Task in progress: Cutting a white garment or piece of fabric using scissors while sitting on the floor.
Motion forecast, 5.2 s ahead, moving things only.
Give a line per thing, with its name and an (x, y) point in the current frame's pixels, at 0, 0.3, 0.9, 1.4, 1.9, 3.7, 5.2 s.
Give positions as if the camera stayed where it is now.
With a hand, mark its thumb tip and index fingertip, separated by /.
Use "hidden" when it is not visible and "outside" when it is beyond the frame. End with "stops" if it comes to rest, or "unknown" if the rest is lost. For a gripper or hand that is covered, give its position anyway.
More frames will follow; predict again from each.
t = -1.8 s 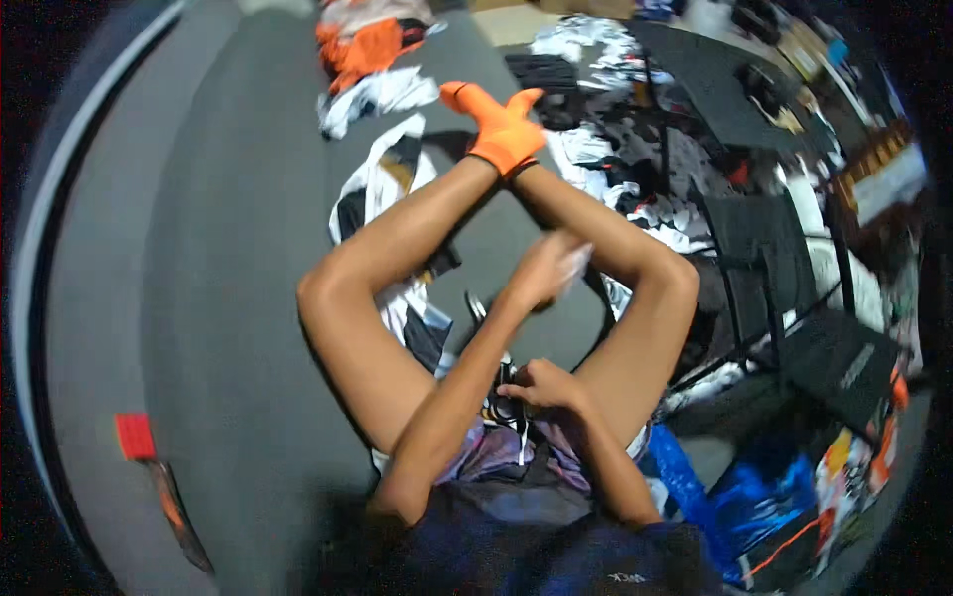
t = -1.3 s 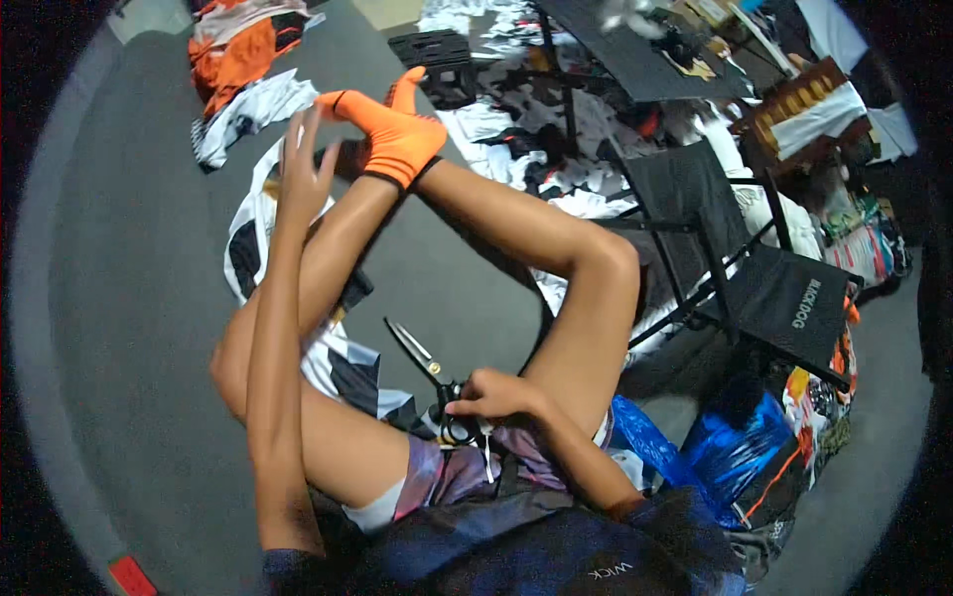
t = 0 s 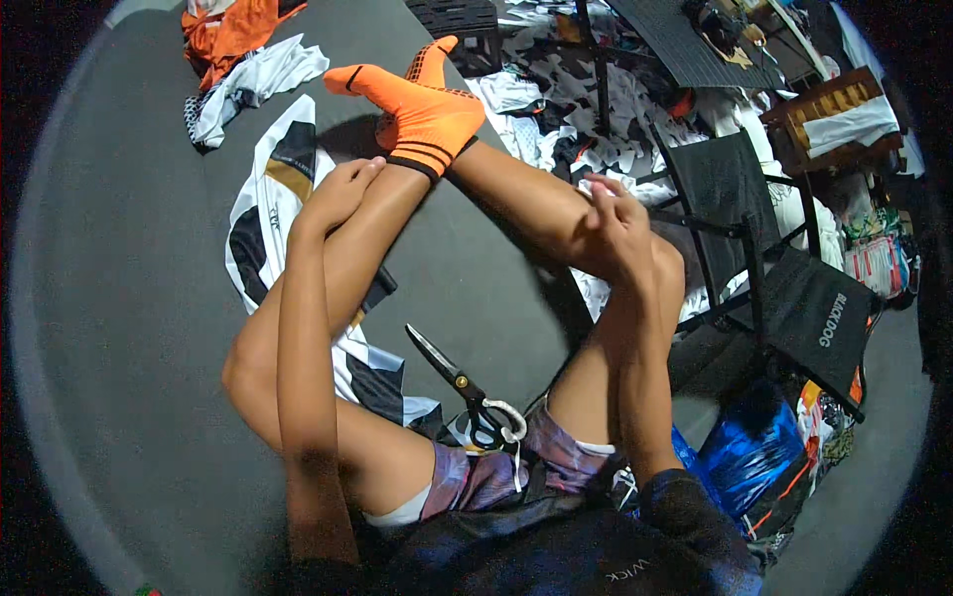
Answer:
left hand: (379, 160)/(379, 167) (380, 163)/(380, 167) (377, 167)/(378, 158) (492, 340)/(485, 328) (510, 281)/(512, 243) (557, 268)/(568, 241) (272, 158)/(267, 172)
right hand: (595, 186)/(588, 190) (594, 171)/(599, 153) (590, 174)/(589, 164) (587, 179)/(580, 167) (574, 185)/(572, 173) (570, 187)/(572, 190) (561, 130)/(556, 143)

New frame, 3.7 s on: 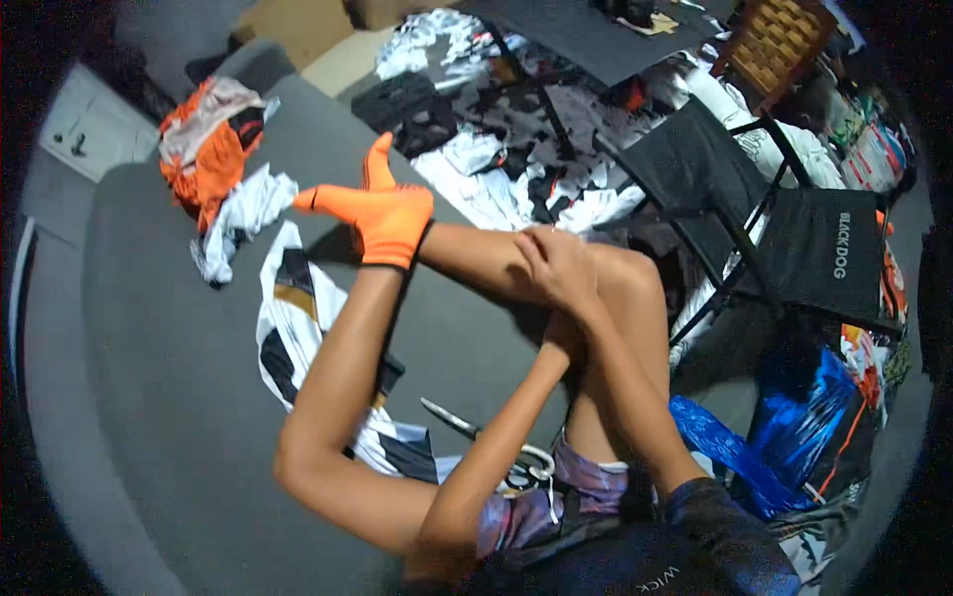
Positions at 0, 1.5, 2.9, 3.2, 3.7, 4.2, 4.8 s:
left hand: (536, 312)/(539, 283) (262, 289)/(262, 302) (267, 276)/(285, 271) (266, 279)/(284, 272) (327, 243)/(315, 212) (346, 244)/(311, 194) (312, 246)/(273, 219)
right hand: (510, 240)/(518, 239) (501, 179)/(502, 192) (485, 185)/(488, 202) (488, 188)/(491, 204) (487, 196)/(492, 209) (484, 206)/(492, 213) (487, 207)/(496, 212)

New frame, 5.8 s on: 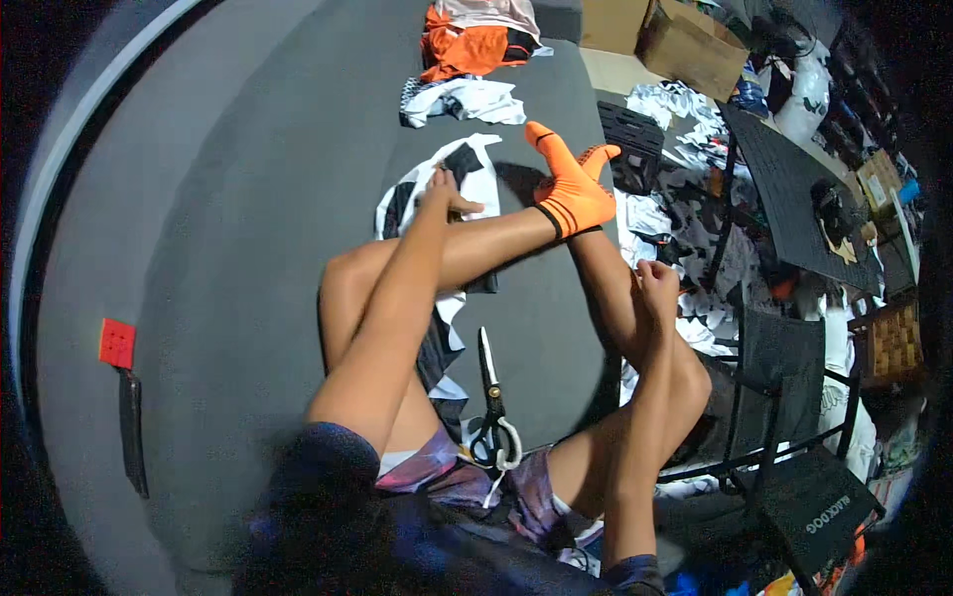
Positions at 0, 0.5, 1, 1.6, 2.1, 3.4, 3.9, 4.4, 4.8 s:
white, black and gold jersey fabric: (439, 223) (440, 219) (444, 216) (430, 207) (432, 120) (443, 99) (479, 206) stops
left hand: (482, 215)/(449, 171) (472, 182)/(429, 150) (481, 144)/(452, 114) (469, 166)/(464, 157) (425, 13)/(435, 7) (335, 75)/(343, 74) (332, 216)/(334, 217) (350, 172)/(356, 172) (342, 158)/(340, 167)
right hand: (642, 262)/(643, 268) (637, 258)/(635, 268) (633, 262)/(633, 277) (638, 259)/(637, 265) (529, 171)/(551, 127) (608, 114)/(611, 118) (632, 250)/(641, 204) (714, 344)/(747, 242) (639, 273)/(650, 220)

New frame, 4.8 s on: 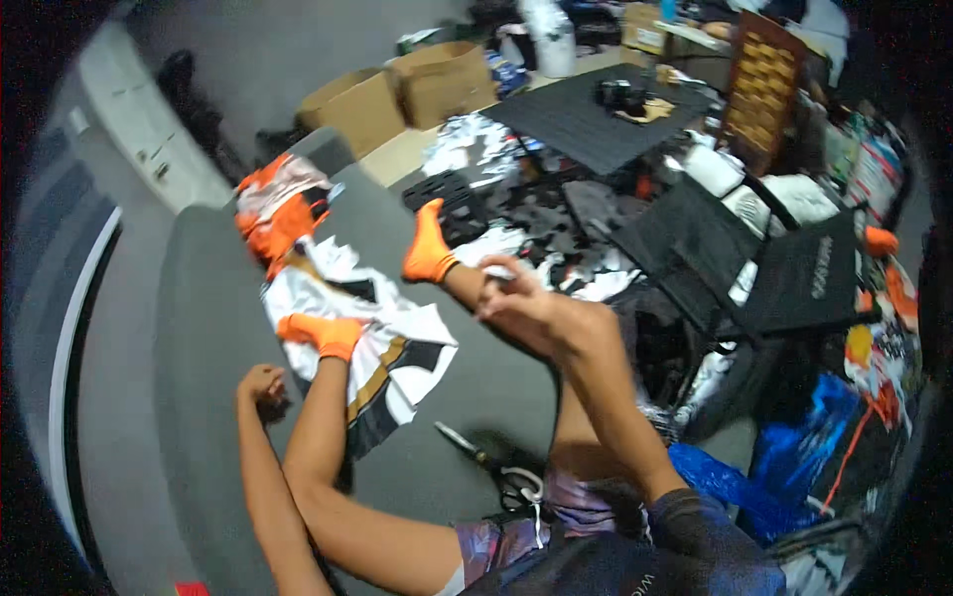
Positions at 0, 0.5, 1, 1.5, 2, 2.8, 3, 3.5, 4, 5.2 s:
white, black and gold jersey fabric: (372, 343) (372, 343) (372, 343) (372, 343) (372, 343) (372, 343) (386, 356) (397, 355) (397, 352) (390, 346)
left hand: (275, 372)/(278, 380) (362, 394)/(359, 368) (347, 361)/(338, 363) (364, 357)/(363, 359) (362, 354)/(348, 361) (373, 347)/(359, 355) (361, 349)/(347, 357) (441, 407)/(407, 390) (412, 401)/(405, 379) (422, 392)/(403, 371)
right hand: (497, 303)/(480, 265) (526, 329)/(517, 316) (559, 324)/(541, 300) (575, 321)/(559, 296) (564, 316)/(548, 298) (491, 362)/(486, 347) (466, 361)/(461, 343) (469, 330)/(468, 312) (463, 338)/(463, 325) (505, 433)/(506, 409)

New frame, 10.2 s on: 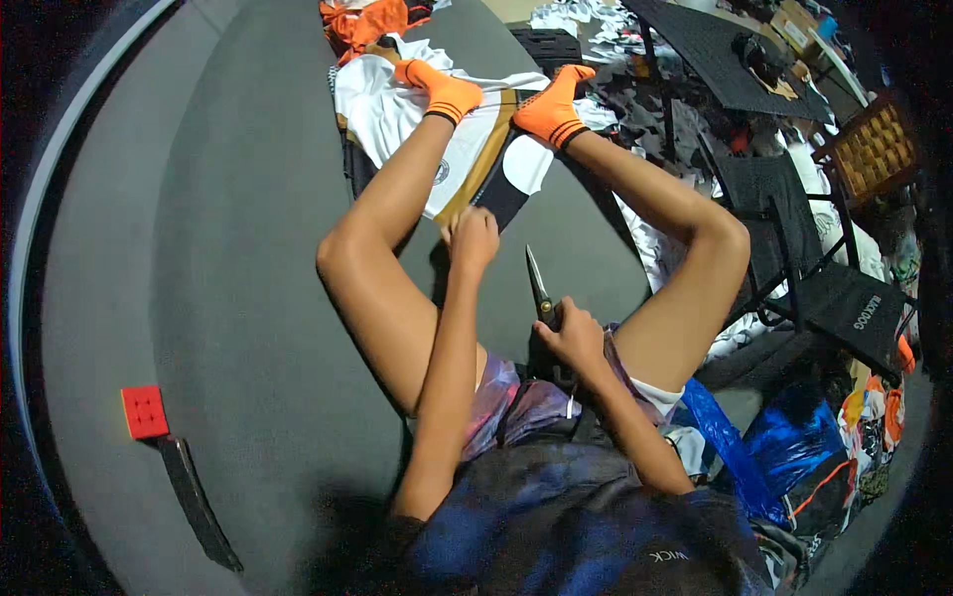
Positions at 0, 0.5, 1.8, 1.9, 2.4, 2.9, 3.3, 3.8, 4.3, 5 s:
large tailor's scissors: (545, 307) (562, 297) (560, 291) (559, 290) (593, 277) (591, 240) (586, 238) stops
white, black and gold jersey fabric: (454, 149) (460, 148) (486, 188) stops
left hand: (493, 222)/(491, 217) (545, 203)/(547, 174) (499, 196)/(488, 171) (498, 194)/(488, 169) (495, 195)/(485, 172) (510, 201)/(495, 172) (525, 208)/(498, 173) (528, 209)/(492, 173) unknown
right hand: (540, 323)/(564, 319) (557, 313)/(577, 309) (567, 349)/(577, 322) (571, 345)/(579, 319) (619, 319)/(622, 310) (614, 277)/(632, 281) (606, 273)/(630, 276) stops

